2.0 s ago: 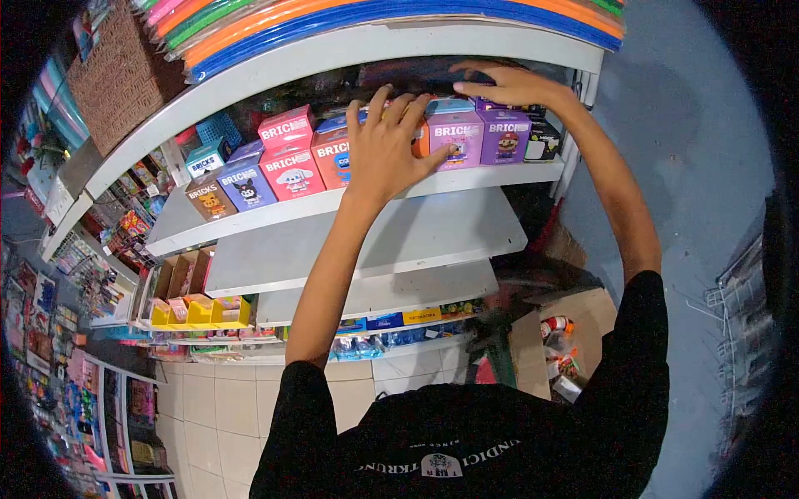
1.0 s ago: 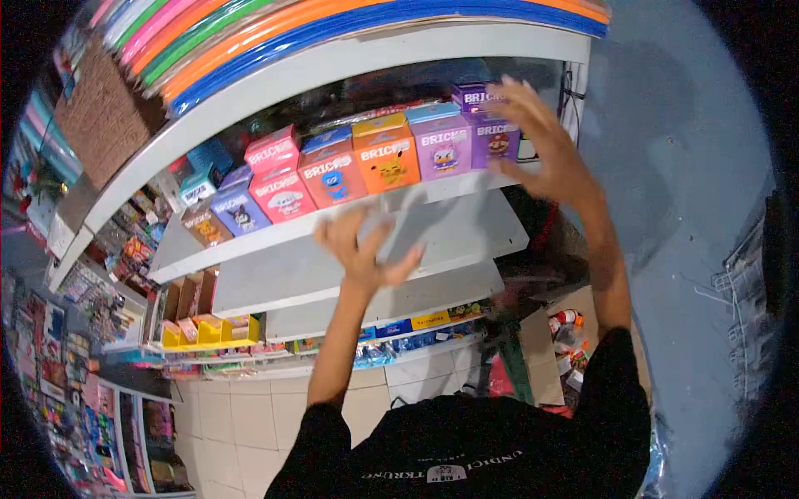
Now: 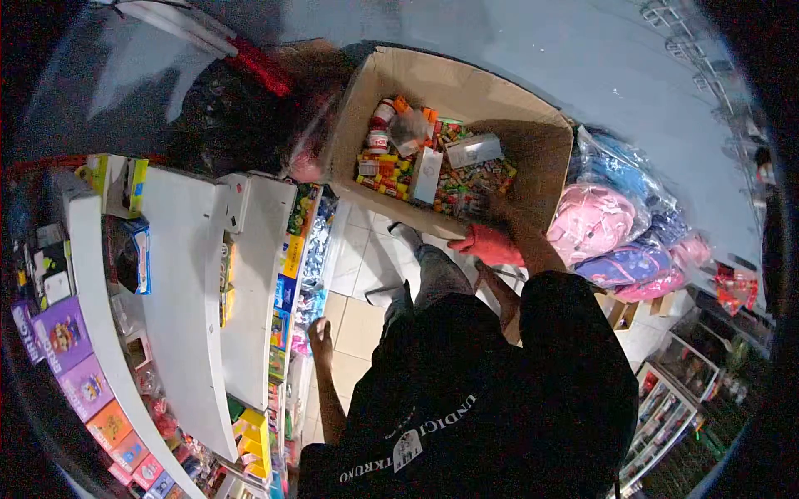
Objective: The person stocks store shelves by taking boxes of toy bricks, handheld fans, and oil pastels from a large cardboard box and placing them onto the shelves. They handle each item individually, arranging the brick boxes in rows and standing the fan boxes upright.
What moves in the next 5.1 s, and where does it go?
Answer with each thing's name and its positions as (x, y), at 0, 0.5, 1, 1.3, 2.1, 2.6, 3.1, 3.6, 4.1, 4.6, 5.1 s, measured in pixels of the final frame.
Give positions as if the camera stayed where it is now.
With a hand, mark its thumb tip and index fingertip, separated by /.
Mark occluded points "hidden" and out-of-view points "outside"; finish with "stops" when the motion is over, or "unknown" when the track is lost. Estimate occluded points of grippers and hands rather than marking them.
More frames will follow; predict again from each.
white handheld fan box with red label: (426, 176) (426, 176) (426, 176) (426, 176) (426, 174) (347, 207) (299, 354) (329, 457) outside outside outside
left hand: (328, 326)/(323, 320) (379, 358)/(375, 353) (364, 335)/(361, 333) (371, 345)/(368, 342) (344, 320)/(344, 317) (364, 226)/(325, 208) (322, 368)/(284, 352) (350, 453)/(326, 458) (350, 498)/outside outside outside
right hand: (482, 202)/(481, 189) (481, 211)/(472, 190) (476, 205)/(480, 182) (468, 212)/(470, 194) (424, 177)/(434, 175) (371, 246)/(366, 191) (346, 357)/(315, 337) (337, 447)/(326, 441) (318, 383)/(321, 377) (327, 315)/(334, 309) (326, 315)/(332, 307)

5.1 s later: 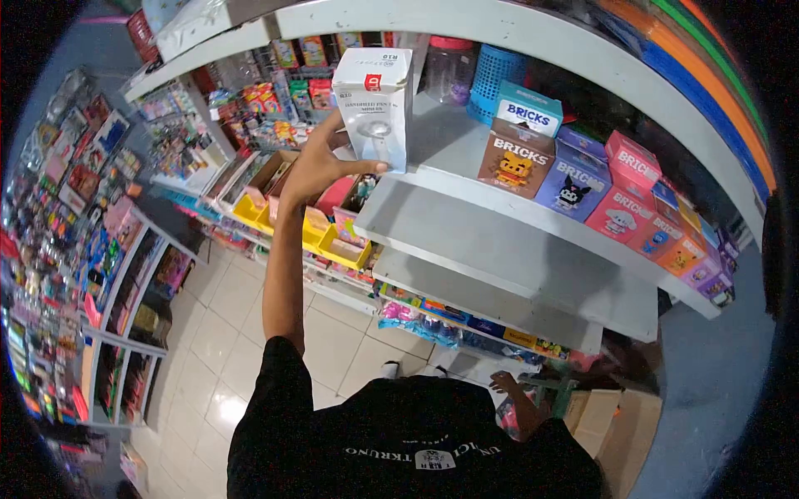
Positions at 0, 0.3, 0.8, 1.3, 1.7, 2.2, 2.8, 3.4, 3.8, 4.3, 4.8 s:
white handheld fan box with red label: (375, 112) (395, 98) stops
left hand: (382, 170)/(371, 114) (397, 157)/(390, 96) (397, 163)/(397, 106) (397, 169)/(375, 82) (398, 262)/(393, 243) (424, 372)/(426, 368) (492, 389)/(495, 384) (602, 450)/(617, 448) (592, 442)/(596, 437) (597, 440)/(602, 437) (599, 443)/(603, 438)
right hand: (491, 375)/(487, 376) (474, 400)/(472, 402) (470, 396)/(469, 396) (456, 403)/(457, 404) (440, 442)/(440, 441) (442, 466)/(444, 460) (456, 480)/(452, 476) (575, 498)/(570, 497) (594, 486)/(591, 486) (591, 457)/(584, 459) (589, 469)/(580, 467)

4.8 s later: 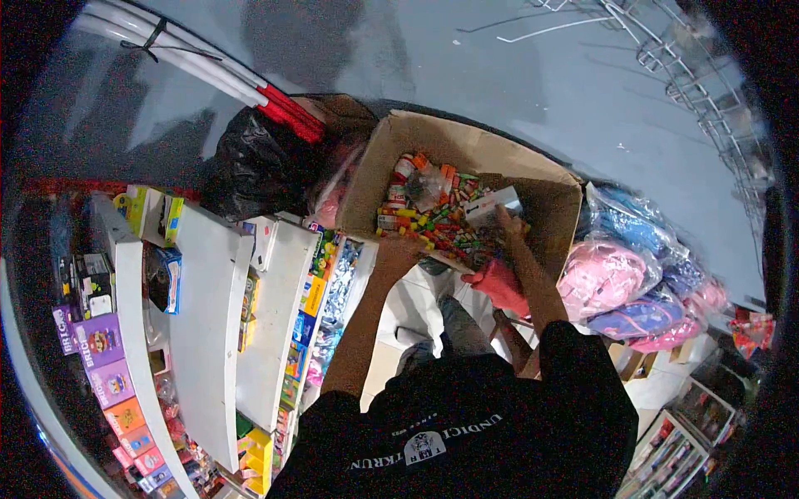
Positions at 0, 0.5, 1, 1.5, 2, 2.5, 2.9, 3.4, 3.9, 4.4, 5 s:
white handheld fan box: (493, 207) (452, 221) (307, 400) (276, 463) (274, 491) outside outside outside outside stops
left hand: (427, 255)/(423, 241) (423, 316)/(391, 259) (324, 419)/(291, 385) (246, 463)/(240, 455) (233, 492)/(231, 481) outside outside outside outside stops
right hand: (496, 206)/(494, 210) (467, 229)/(475, 215) (317, 406)/(314, 374) (292, 453)/(279, 429) (306, 481)/(289, 464) outside/(242, 492) (289, 488)/(283, 481) (291, 475)/(286, 468) (296, 469)/(292, 462) (302, 467)/(297, 460) unknown

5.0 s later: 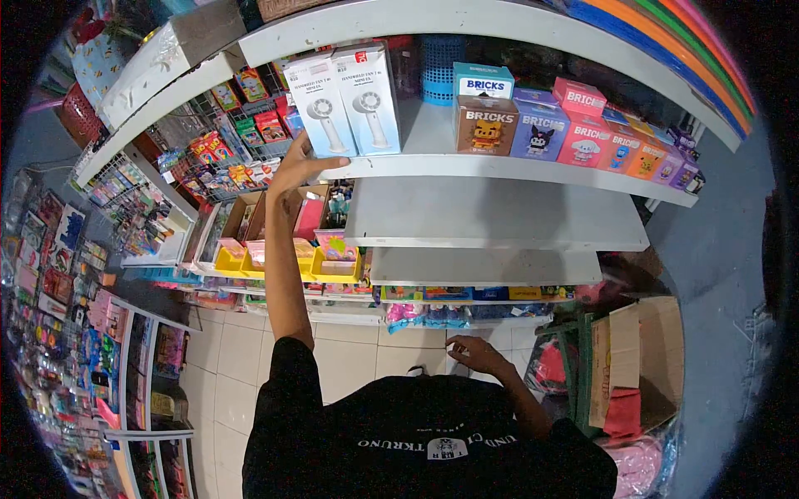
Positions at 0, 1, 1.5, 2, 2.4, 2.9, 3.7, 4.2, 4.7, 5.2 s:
left hand: (345, 164)/(333, 131) (345, 165)/(325, 117) (311, 217)/(283, 205) (392, 351)/(375, 335) (476, 253)/(440, 215) (506, 124)/(452, 99) (533, 142)/(465, 102) (535, 146)/(461, 103) stops

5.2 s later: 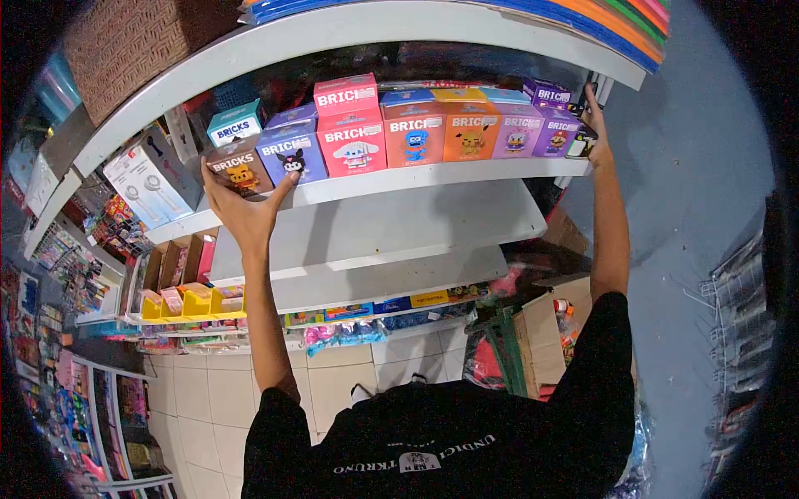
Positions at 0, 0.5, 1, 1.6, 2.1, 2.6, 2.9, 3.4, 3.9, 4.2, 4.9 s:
left hand: (292, 176)/(205, 162) (293, 176)/(204, 162) (291, 178)/(204, 164) (246, 170)/(203, 133) (252, 171)/(223, 133) (253, 172)/(223, 134) (252, 172)/(223, 133) (252, 172)/(222, 133) (251, 167)/(218, 135) (244, 169)/(213, 138) (240, 162)/(197, 128)
right hand: (577, 103)/(573, 89) (579, 102)/(578, 85) (584, 98)/(579, 84) (585, 94)/(573, 92) (578, 100)/(570, 92) (580, 98)/(572, 90) (584, 96)/(574, 89) (580, 97)/(570, 90) (575, 106)/(574, 86) (577, 102)/(575, 87) (613, 101)/(587, 95)

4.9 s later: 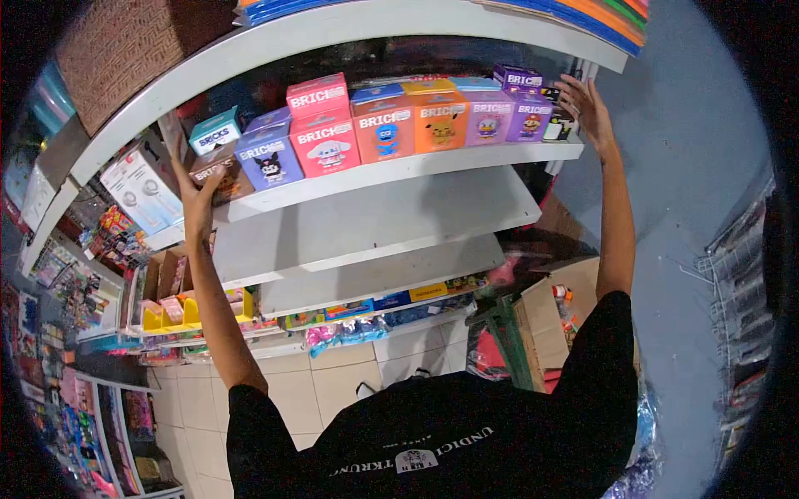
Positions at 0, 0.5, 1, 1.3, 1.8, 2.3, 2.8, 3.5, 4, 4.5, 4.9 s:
left hand: (223, 166)/(182, 137) (207, 172)/(163, 161) (287, 228)/(250, 205) (505, 152)/(503, 86) (492, 140)/(472, 69) (484, 134)/(474, 75) (486, 135)/(483, 74) (467, 139)/(442, 80) stops
right hand: (589, 80)/(562, 77) (599, 105)/(591, 85) (543, 125)/(533, 60) (536, 115)/(509, 53) (529, 115)/(497, 55) (529, 115)/(497, 57) (535, 122)/(498, 63) (501, 125)/(462, 64) stops

